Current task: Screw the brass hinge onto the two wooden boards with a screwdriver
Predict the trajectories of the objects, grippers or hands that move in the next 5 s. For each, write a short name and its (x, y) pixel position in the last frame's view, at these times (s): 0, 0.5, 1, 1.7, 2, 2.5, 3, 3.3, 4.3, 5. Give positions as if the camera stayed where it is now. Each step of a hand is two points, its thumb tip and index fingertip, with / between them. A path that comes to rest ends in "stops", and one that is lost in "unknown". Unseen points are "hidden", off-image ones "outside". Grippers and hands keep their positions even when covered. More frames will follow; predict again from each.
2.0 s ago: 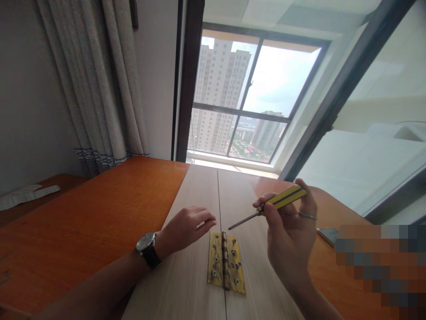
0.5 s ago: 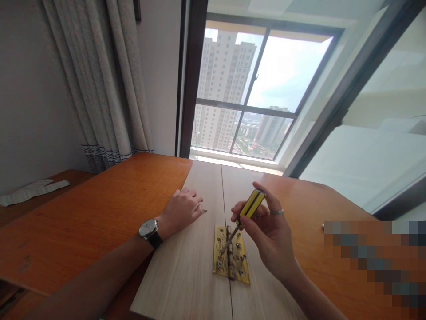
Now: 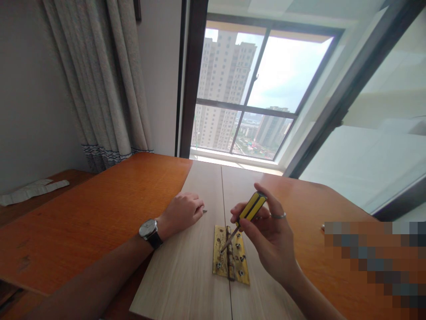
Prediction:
yellow and black screwdriver: (244, 219) (237, 223) (232, 221) (235, 224) (235, 224) (234, 222) (231, 227) (233, 228) (222, 225) (224, 224)
left hand: (201, 208)/(200, 212) (203, 205)/(207, 205) (207, 204)/(212, 205) (206, 209)/(210, 211) (206, 210)/(210, 211) (205, 208)/(213, 206) (208, 208)/(212, 208) (210, 198)/(217, 198) (234, 242)/(223, 223) (226, 225)/(233, 227)
right hand: (242, 219)/(254, 186) (233, 227)/(226, 204) (233, 222)/(221, 208) (235, 222)/(221, 225) (234, 222)/(221, 227) (237, 224)/(220, 219) (236, 228)/(216, 218) (237, 227)/(218, 225) (218, 249)/(213, 238) (217, 237)/(220, 241)

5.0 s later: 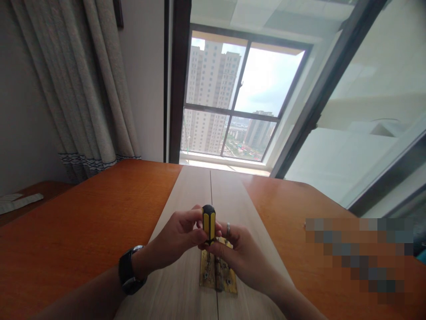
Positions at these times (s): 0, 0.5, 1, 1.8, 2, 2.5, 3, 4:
yellow and black screwdriver: (209, 233) (209, 235) (211, 238) (215, 232) (225, 240) (223, 234) (221, 241) (217, 238)
left hand: (209, 235)/(218, 235) (216, 251)/(217, 241) (212, 243)/(218, 240) (222, 250)/(214, 233) (225, 258)/(220, 245) (225, 261)/(220, 261) (215, 269)/(213, 261) unknown
right hand: (202, 247)/(206, 251) (200, 250)/(214, 248) (208, 252)/(213, 249) (216, 249)/(213, 217) (213, 250)/(211, 238) (216, 244)/(216, 216) (223, 251)/(213, 227) (222, 239)/(207, 234)

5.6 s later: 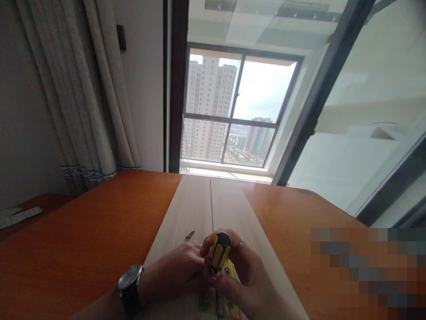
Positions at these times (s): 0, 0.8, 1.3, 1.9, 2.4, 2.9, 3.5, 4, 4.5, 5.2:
yellow and black screwdriver: (218, 258) (214, 252) (212, 249) (216, 256) (210, 247) (216, 249) (219, 253) (217, 246) (222, 255) (219, 244)
right hand: (208, 285)/(207, 254) (213, 265)/(209, 238) (211, 264)/(210, 233) (202, 273)/(207, 266) (213, 261)/(207, 238) (216, 263)/(208, 237) (204, 274)/(207, 261) (218, 255)/(215, 227) (206, 271)/(207, 249) (221, 253)/(214, 232)

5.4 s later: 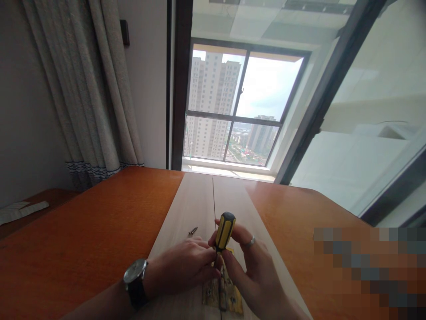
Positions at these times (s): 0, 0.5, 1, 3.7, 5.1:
yellow and black screwdriver: (223, 239) (226, 248) (224, 242) (229, 243) (220, 236)
right hand: (225, 249)/(218, 230) (213, 259)/(215, 240) (223, 253)/(221, 222) (218, 253)/(215, 228) (224, 248)/(226, 216)

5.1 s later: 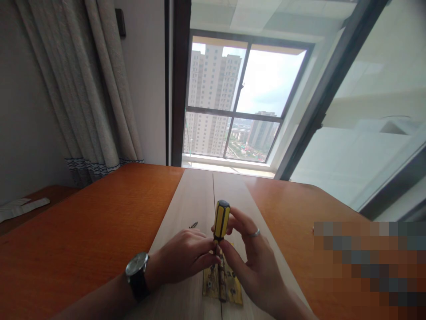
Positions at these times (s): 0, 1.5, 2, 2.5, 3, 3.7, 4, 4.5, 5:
yellow and black screwdriver: (220, 229) (226, 234) (222, 229) (227, 233) (224, 229) (224, 231) (228, 231) (230, 231) (223, 228)
right hand: (224, 242)/(226, 211) (221, 246)/(216, 223) (224, 243)/(224, 209) (218, 246)/(218, 221) (226, 241)/(224, 211) (222, 242)/(221, 216) (229, 242)/(222, 221) (229, 241)/(224, 211) (225, 237)/(230, 204)

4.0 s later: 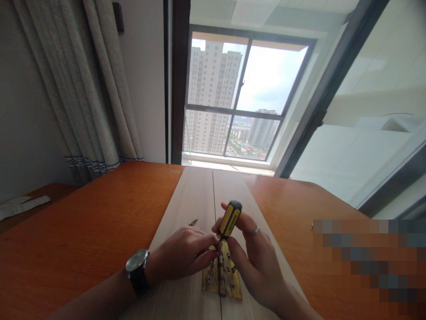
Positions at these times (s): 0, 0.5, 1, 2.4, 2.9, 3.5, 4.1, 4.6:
yellow and black screwdriver: (227, 228) (230, 228) (222, 224) (251, 213) (231, 222) (222, 233) (219, 237) (220, 238)
left hand: (217, 252)/(211, 259) (217, 258)/(208, 263) (219, 260)/(208, 264) (204, 224)/(205, 227) (190, 213)/(191, 215) (192, 217)/(192, 221) stops
right hand: (228, 238)/(221, 218) (229, 237)/(224, 208) (225, 233)/(229, 201) (253, 214)/(256, 195) (231, 225)/(232, 202) (221, 242)/(223, 212) (216, 247)/(219, 221) (218, 247)/(220, 220)

